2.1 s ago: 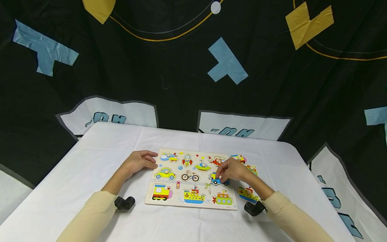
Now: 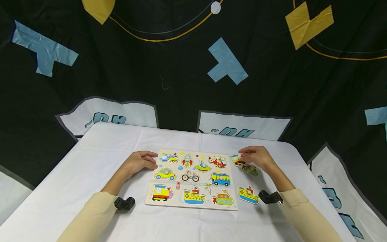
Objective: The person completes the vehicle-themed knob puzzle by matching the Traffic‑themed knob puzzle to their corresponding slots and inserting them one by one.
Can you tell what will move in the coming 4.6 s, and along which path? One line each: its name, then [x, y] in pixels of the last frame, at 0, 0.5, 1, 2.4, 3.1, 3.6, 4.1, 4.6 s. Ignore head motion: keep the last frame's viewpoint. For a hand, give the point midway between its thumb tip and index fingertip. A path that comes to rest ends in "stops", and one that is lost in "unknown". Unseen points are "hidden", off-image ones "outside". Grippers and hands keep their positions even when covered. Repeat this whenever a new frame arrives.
yellow and red train puzzle piece: [238, 160] [238, 160] [238, 160] [238, 160] [235, 155] [224, 153] [206, 160] [187, 168]
right hand: [234, 154] [234, 154] [233, 158] [233, 157] [229, 153] [219, 152] [201, 159] [183, 169]

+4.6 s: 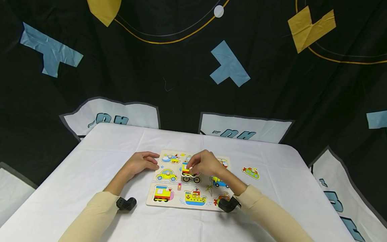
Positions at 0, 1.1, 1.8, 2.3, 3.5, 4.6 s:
yellow and red train puzzle piece: [189, 169] [163, 191] stops
right hand: [184, 170] [160, 191] [157, 194] [157, 194] [175, 181] [228, 172]

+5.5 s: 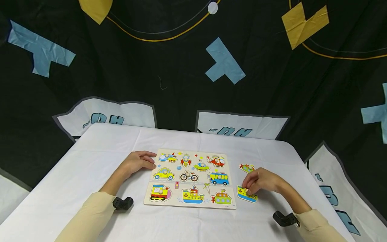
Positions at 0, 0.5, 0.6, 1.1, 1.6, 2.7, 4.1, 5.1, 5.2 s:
yellow and blue ship puzzle piece: [247, 194] [247, 194] [247, 194] [247, 194] [245, 191] [213, 183] [193, 196] stops
right hand: [240, 189] [240, 191] [240, 192] [241, 192] [239, 188] [208, 180] [187, 194] stops

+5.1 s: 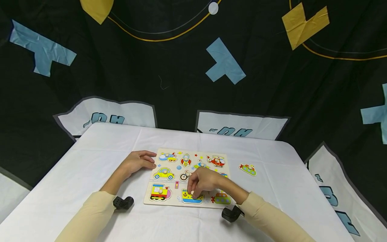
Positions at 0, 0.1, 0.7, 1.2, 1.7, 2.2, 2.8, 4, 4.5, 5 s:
green submarine puzzle piece: [248, 169] [248, 169] [248, 169] [248, 169] [248, 169] [248, 169] [248, 169] [248, 169] [243, 171] [235, 179]
right hand: [187, 194] [187, 194] [196, 178] [213, 164] [236, 157] [245, 162] [243, 167] [243, 167] [239, 168] [229, 176]

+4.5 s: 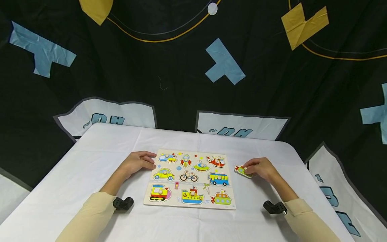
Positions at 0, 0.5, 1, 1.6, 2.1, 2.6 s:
green submarine puzzle piece: [243, 171] [235, 180] [227, 191] [222, 199] stops
right hand: [239, 168] [229, 176] [222, 188] [218, 196] stops

